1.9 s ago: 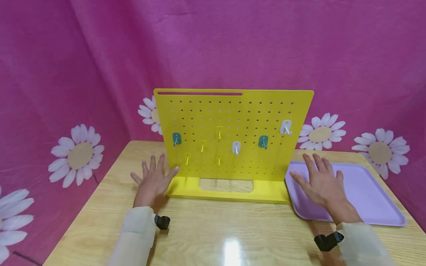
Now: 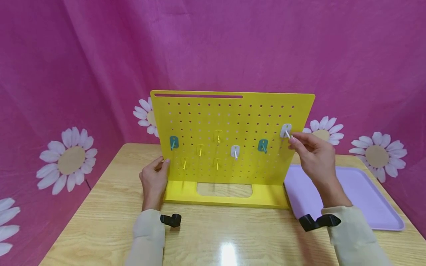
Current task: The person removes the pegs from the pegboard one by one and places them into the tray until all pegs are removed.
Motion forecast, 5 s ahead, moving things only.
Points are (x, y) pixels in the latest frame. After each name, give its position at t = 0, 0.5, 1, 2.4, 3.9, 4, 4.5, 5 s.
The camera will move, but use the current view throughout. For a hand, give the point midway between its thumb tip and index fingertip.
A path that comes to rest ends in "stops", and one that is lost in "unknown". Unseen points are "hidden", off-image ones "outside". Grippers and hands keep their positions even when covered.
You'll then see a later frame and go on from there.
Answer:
white peg: (286, 131) (287, 130) (304, 132) (299, 165) (294, 174) stops
right hand: (289, 137) (289, 136) (305, 139) (301, 168) (300, 163) (299, 161) (285, 154) (267, 151)

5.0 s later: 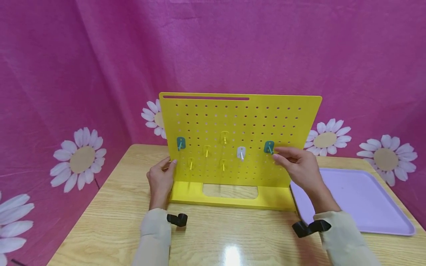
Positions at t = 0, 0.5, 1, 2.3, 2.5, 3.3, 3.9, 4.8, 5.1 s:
green peg: (269, 148) (269, 146) (279, 145) (312, 178) (311, 180) (304, 183) stops
right hand: (273, 152) (270, 153) (280, 153) (311, 182) (309, 185) (305, 179) (294, 166) (252, 161) (244, 160)

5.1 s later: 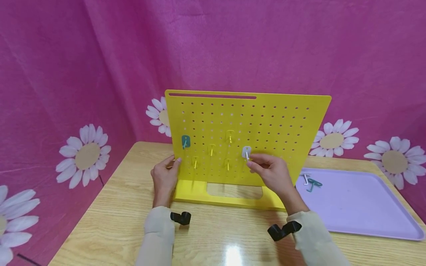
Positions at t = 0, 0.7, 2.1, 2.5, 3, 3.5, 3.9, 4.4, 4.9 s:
white peg: (247, 153) (253, 152) (311, 175) (316, 183) (318, 187) (318, 194) stops
right hand: (249, 159) (254, 160) (311, 180) (315, 187) (317, 192) (315, 186) (304, 178) (279, 172) (254, 171)

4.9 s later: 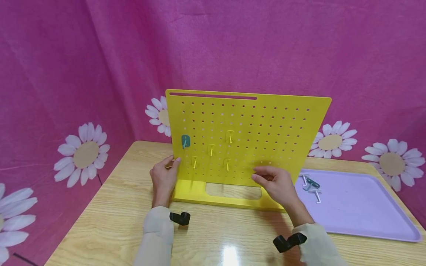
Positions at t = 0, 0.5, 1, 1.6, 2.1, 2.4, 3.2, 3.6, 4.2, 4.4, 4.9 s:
yellow peg: (228, 164) (228, 164) (228, 164) (231, 162) (257, 165) (278, 168) (312, 180) (313, 183) (308, 192) stops
right hand: (253, 172) (233, 171) (228, 171) (233, 170) (259, 173) (280, 176) (312, 185) (313, 187) (310, 184) (306, 177) (279, 163)

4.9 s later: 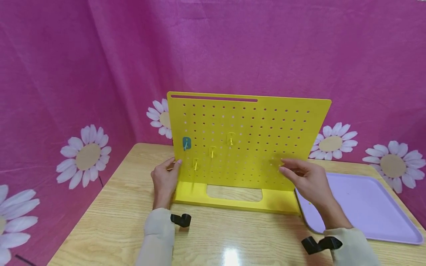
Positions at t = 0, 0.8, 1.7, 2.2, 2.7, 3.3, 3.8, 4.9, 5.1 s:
yellow peg: (231, 139) (231, 139) (231, 137) (250, 144) (295, 158) (315, 182) (318, 196) hidden hidden
right hand: (280, 164) (241, 148) (233, 146) (252, 154) (296, 170) (314, 190) (316, 201) (283, 176) (270, 171)

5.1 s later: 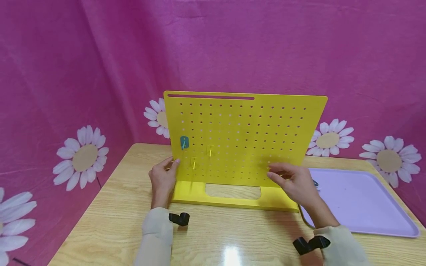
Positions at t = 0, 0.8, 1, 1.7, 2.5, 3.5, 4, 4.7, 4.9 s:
yellow peg: (210, 151) (210, 151) (210, 151) (211, 150) (229, 150) (295, 165) (316, 176) (322, 191) (320, 193)
right hand: (268, 169) (227, 161) (217, 158) (211, 158) (231, 159) (297, 175) (316, 182) (319, 196) (318, 196)

